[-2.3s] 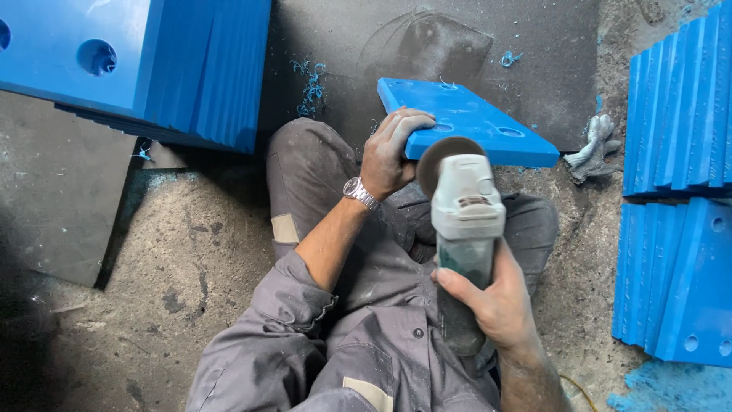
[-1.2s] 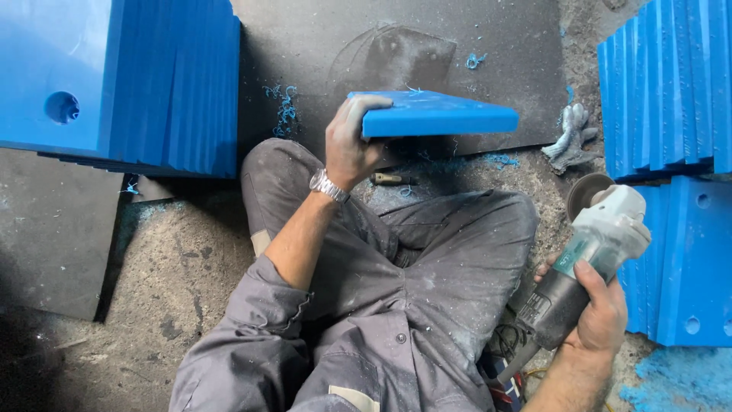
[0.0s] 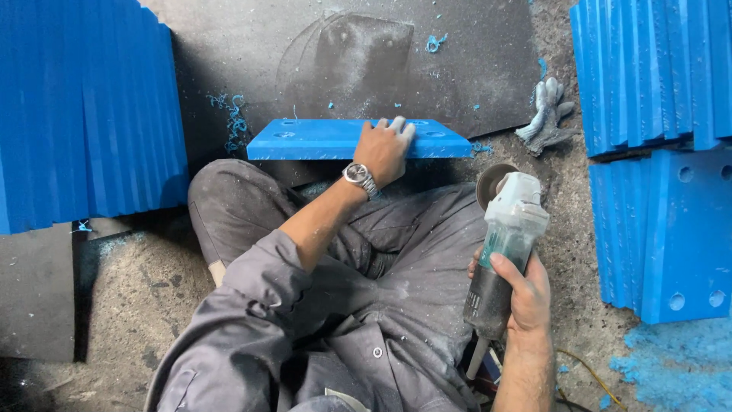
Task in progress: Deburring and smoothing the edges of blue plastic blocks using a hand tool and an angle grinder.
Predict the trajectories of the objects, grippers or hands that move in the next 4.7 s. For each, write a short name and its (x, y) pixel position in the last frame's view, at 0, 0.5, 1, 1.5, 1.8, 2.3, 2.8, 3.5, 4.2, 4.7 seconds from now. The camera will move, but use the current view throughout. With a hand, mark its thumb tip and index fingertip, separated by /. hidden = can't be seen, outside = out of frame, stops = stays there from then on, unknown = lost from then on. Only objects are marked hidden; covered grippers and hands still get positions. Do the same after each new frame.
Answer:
blue plastic block with four holes: (355, 138) (354, 146) (381, 124) (386, 115) (385, 117) (386, 119) (388, 118) (390, 119) (388, 118) (375, 117)
angle grinder: (506, 246) (513, 240) (520, 214) (518, 170) (519, 160) (500, 159) (515, 156) (510, 154) (496, 162) (418, 165)
left hand: (398, 151)/(409, 129) (391, 172)/(403, 140) (425, 122)/(431, 107) (309, 141)/(290, 121) (308, 144)/(292, 122) (306, 144)/(293, 123) (307, 142)/(293, 122) (304, 142)/(293, 124) (304, 140)/(293, 124) (289, 138)/(286, 116)
right hand: (495, 259)/(491, 242) (519, 235)/(498, 231) (501, 229)/(510, 203) (500, 176)/(508, 164) (498, 164)/(506, 154) (478, 166)/(492, 153) (491, 159)/(505, 148) (488, 156)/(502, 144) (473, 163)/(487, 152) (393, 178)/(414, 156)

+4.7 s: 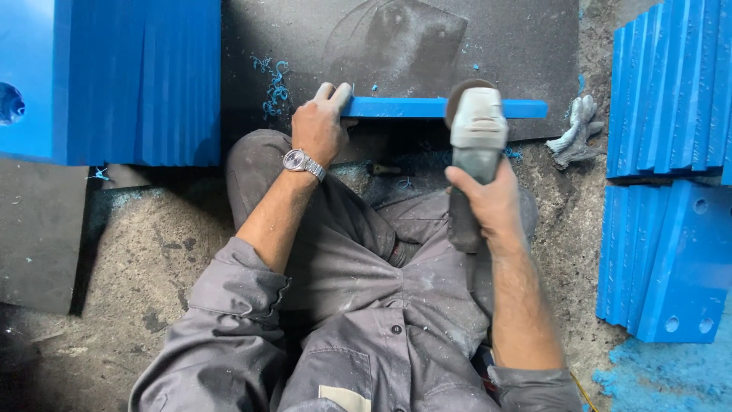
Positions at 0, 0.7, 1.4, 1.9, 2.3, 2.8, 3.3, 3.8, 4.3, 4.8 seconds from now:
blue plastic block with four holes: (438, 108) (477, 111) (474, 103) (477, 102) (477, 99) (469, 103) (472, 114) (475, 122) (484, 128) (475, 115)
angle grinder: (475, 164) (561, 170) (439, 169) (437, 170) (452, 167) (462, 175) (422, 196) (468, 196) (621, 186) (610, 258)
left hand: (346, 113)/(349, 90) (397, 131)/(391, 109) (376, 130)/(385, 108) (373, 135)/(386, 107) (373, 133)/(386, 106) (374, 137)/(388, 108) (401, 146)/(395, 117) (391, 146)/(398, 125) (396, 144)/(407, 126) (456, 126)/(456, 100)
right hand: (449, 172)/(470, 154) (543, 166)/(552, 157) (421, 183)/(441, 160) (413, 184)/(441, 156) (425, 178)/(447, 156) (445, 187)/(454, 168) (410, 213)/(416, 190) (455, 208)/(457, 189) (622, 181)/(612, 174) (606, 260)/(604, 238)

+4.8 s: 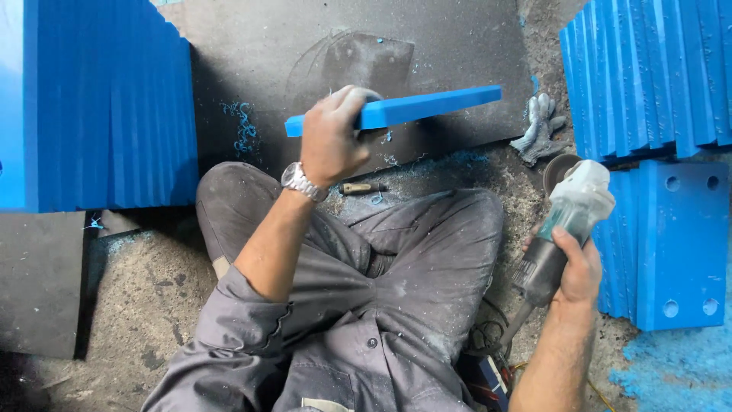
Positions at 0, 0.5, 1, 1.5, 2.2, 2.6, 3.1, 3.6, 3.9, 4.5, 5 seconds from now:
blue plastic block with four holes: (395, 111) (409, 107) (413, 127) (405, 125) (398, 120) (392, 117) (388, 116) (389, 118) (392, 121) (392, 122) (392, 131)
angle grinder: (564, 229) (534, 231) (518, 243) (511, 220) (453, 214) (430, 211) (417, 214) (470, 215) (503, 217) (487, 216) (481, 244)
left hand: (382, 124)/(374, 100) (440, 107)/(449, 94) (383, 147)/(354, 110) (374, 151)/(359, 115) (369, 142)/(356, 114) (366, 141)/(357, 115) (359, 141)/(355, 115) (365, 140)/(358, 116) (369, 141)/(358, 116) (367, 142)/(360, 116) (364, 151)/(355, 126)
right hand: (558, 231)/(557, 211) (519, 253)/(524, 218) (499, 268)/(503, 231) (488, 244)/(498, 211) (424, 243)/(442, 204) (403, 241)/(425, 202) (390, 244)/(412, 205) (446, 237)/(461, 205) (480, 235)/(495, 201) (462, 238)/(471, 207) (468, 269)/(471, 229)

